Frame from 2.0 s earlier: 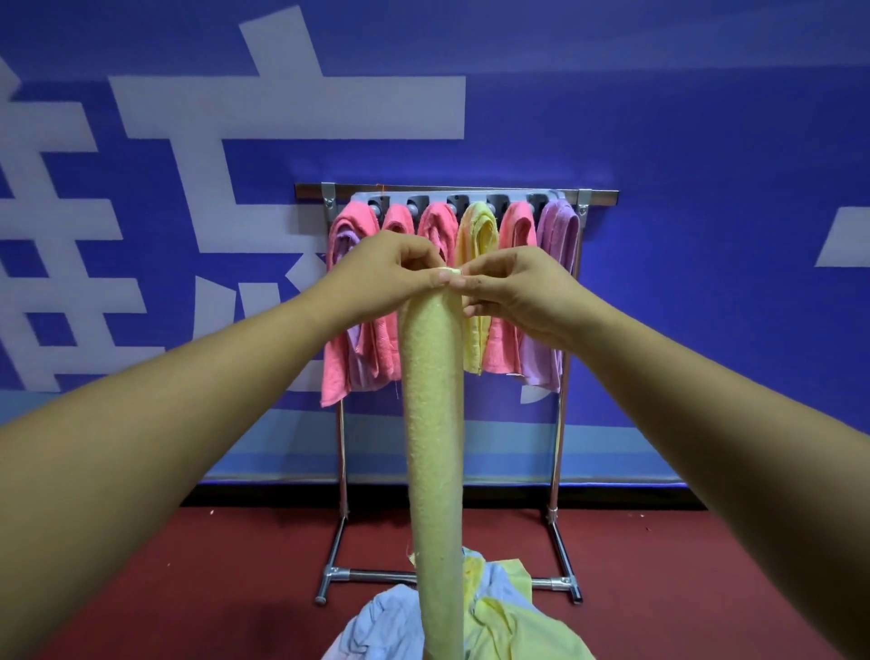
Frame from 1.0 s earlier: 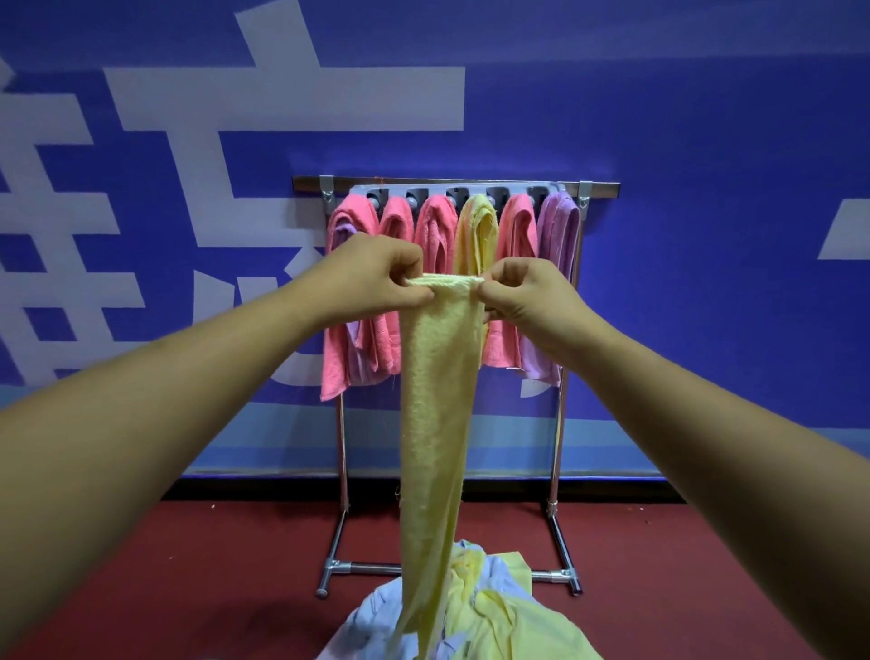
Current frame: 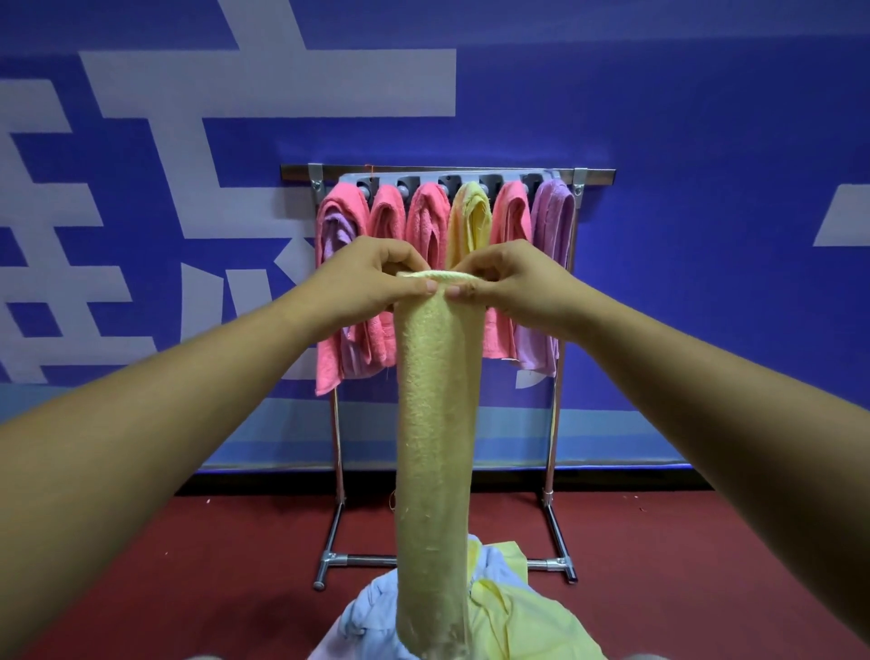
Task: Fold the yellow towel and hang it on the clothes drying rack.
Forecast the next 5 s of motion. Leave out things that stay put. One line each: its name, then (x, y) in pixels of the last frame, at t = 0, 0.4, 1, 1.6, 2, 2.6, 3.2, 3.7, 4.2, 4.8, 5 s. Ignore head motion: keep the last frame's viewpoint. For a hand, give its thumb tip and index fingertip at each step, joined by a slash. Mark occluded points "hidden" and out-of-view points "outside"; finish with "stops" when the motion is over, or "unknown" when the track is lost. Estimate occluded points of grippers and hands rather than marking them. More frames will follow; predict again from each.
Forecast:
yellow towel: (435, 456) (442, 434) (443, 442) (378, 380) (404, 395) (406, 345) (388, 287) (380, 273) (390, 282) (376, 285) (378, 290)
left hand: (438, 285)/(437, 282) (428, 349)/(433, 329) (436, 474)/(433, 463) (399, 312)/(414, 306) (411, 317)/(427, 313) (386, 284)/(411, 282) (387, 234)/(390, 245) (385, 192)/(379, 199) (373, 191)/(373, 182) (358, 204)/(372, 199) (365, 205)/(381, 182)
right hand: (445, 288)/(446, 292) (446, 237)/(448, 246) (482, 213)/(483, 226) (482, 368)/(492, 377) (411, 319)/(417, 334) (456, 305)/(443, 307) (418, 234)/(418, 245) (403, 185)/(415, 191) (415, 181)/(413, 182) (395, 227)/(393, 223) (411, 236)/(401, 235)

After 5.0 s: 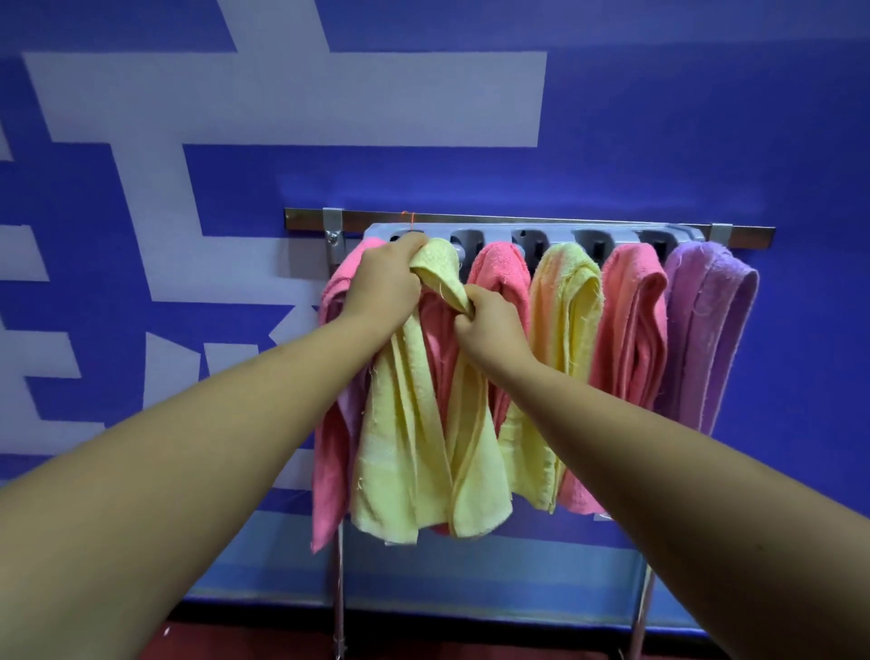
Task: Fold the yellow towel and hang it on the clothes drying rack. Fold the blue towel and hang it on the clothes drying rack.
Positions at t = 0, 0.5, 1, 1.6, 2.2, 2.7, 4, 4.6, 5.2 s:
yellow towel: (413, 401) (409, 405) (433, 497) stops
left hand: (401, 273)/(427, 238) (408, 337)/(428, 281) (404, 571)/(406, 538) outside outside outside outside outside outside
right hand: (470, 321)/(456, 319) (453, 352)/(437, 315) (490, 580)/(498, 537) outside outside outside outside outside outside

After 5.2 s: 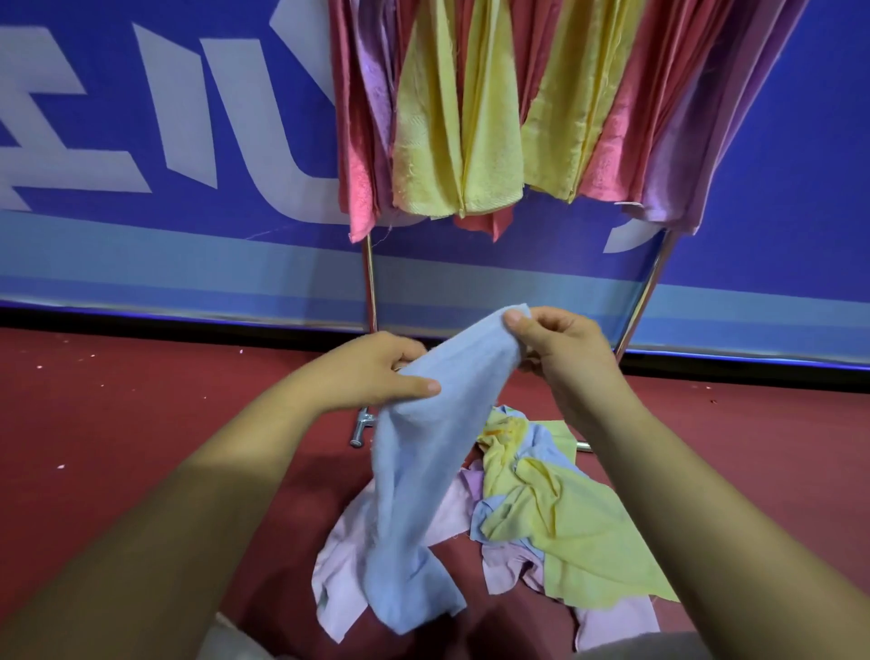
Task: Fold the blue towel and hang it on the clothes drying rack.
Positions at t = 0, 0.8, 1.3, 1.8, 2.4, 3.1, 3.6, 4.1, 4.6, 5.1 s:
blue towel: (428, 456) (441, 444) (427, 462) (464, 451) (485, 469) hidden hidden hidden hidden hidden
left hand: (438, 388)/(426, 385) (424, 363)/(447, 338) (445, 345)/(435, 354) (403, 367)/(389, 368) (428, 258)/(426, 244) outside outside unknown
right hand: (507, 315)/(499, 330) (511, 336)/(503, 321) (460, 378)/(468, 385) (513, 325)/(519, 341) (575, 261)/(587, 276) outside outside outside outside outside

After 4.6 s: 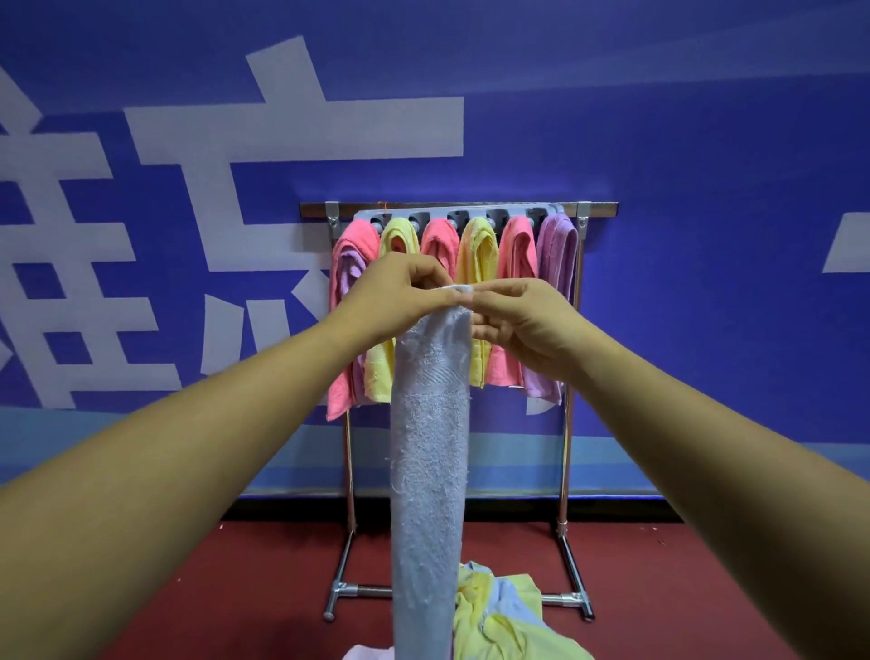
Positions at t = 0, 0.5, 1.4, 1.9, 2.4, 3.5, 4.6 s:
blue towel: (430, 469) (457, 468) (444, 473) (440, 474) (431, 474) (449, 443) (459, 306)
left hand: (466, 294)/(457, 298) (452, 310)/(445, 312) (458, 442)/(453, 426) (439, 479)/(440, 474) (453, 405)/(459, 406) (435, 411)/(446, 409) (440, 244)/(438, 243)
right hand: (461, 301)/(450, 300) (490, 302)/(481, 303) (481, 295)/(475, 298) (546, 313)/(550, 324) (463, 382)/(452, 392) (464, 418)/(461, 430) (468, 249)/(478, 262)

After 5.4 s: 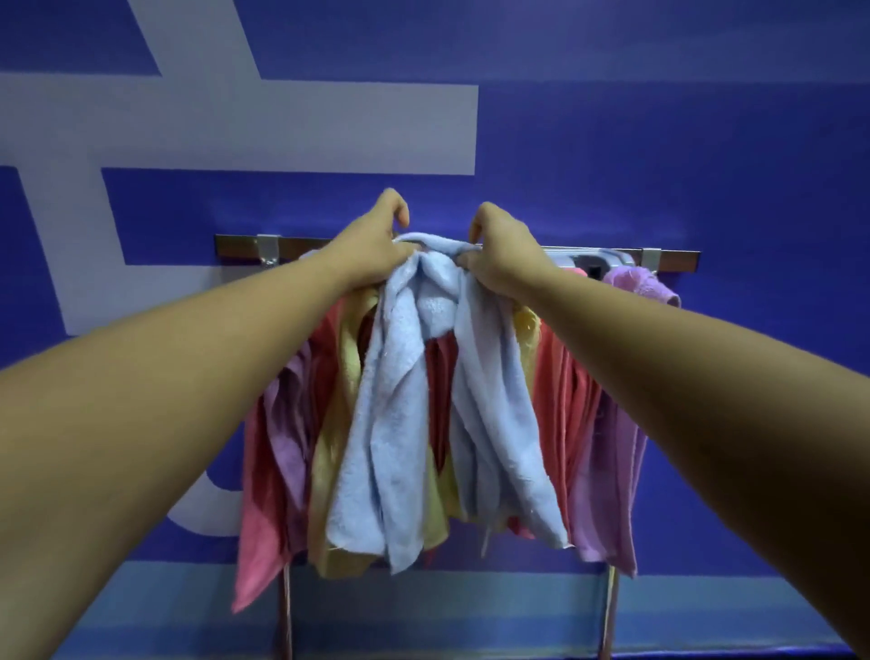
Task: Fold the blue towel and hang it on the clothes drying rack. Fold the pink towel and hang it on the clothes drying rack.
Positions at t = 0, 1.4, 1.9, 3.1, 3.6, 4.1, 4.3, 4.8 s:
blue towel: (415, 381) (461, 416) (454, 413) (450, 516) stops
left hand: (416, 247)/(404, 228) (424, 382)/(430, 354) (417, 452)/(416, 442) outside outside outside outside outside
right hand: (464, 255)/(474, 241) (460, 378)/(463, 349) (451, 446)/(446, 390) outside outside outside outside outside

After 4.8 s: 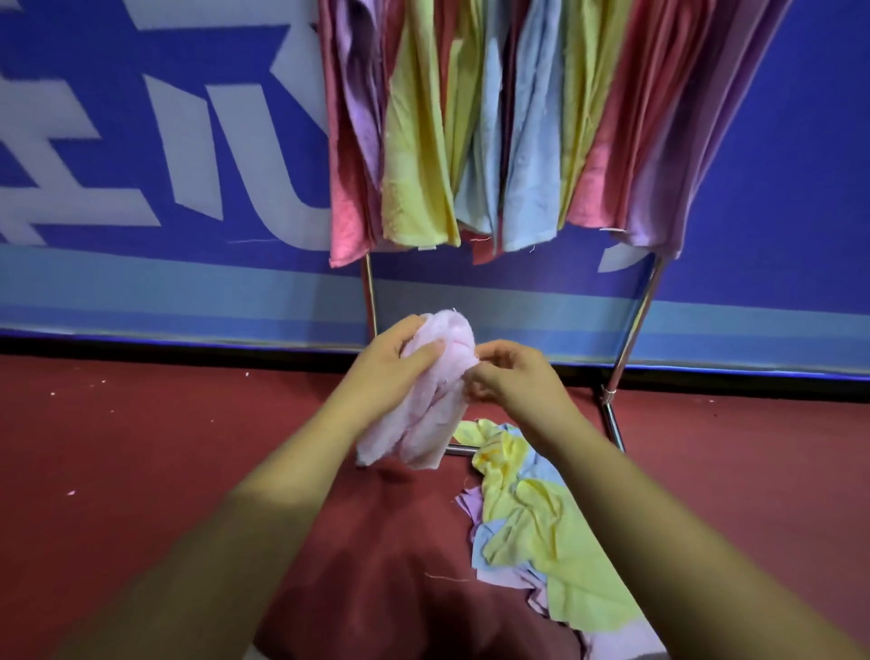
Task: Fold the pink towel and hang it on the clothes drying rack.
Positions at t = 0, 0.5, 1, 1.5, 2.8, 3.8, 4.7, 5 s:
pale pink towel: (426, 391) (452, 468) (439, 414) (428, 422) (432, 438) (428, 448) (444, 437) (432, 436)
left hand: (437, 347)/(437, 345) (464, 405)/(451, 399) (439, 378)/(456, 350) (415, 362)/(422, 350) (375, 418)/(363, 428) (431, 377)/(425, 386) (393, 389)/(380, 397) (387, 366)/(375, 368)
right hand: (471, 375)/(463, 364) (492, 364)/(500, 390) (469, 400)/(472, 402) (479, 367)/(485, 381) (548, 330)/(540, 340) (467, 379)/(463, 389) (500, 360)/(491, 364) (507, 363)/(500, 368)

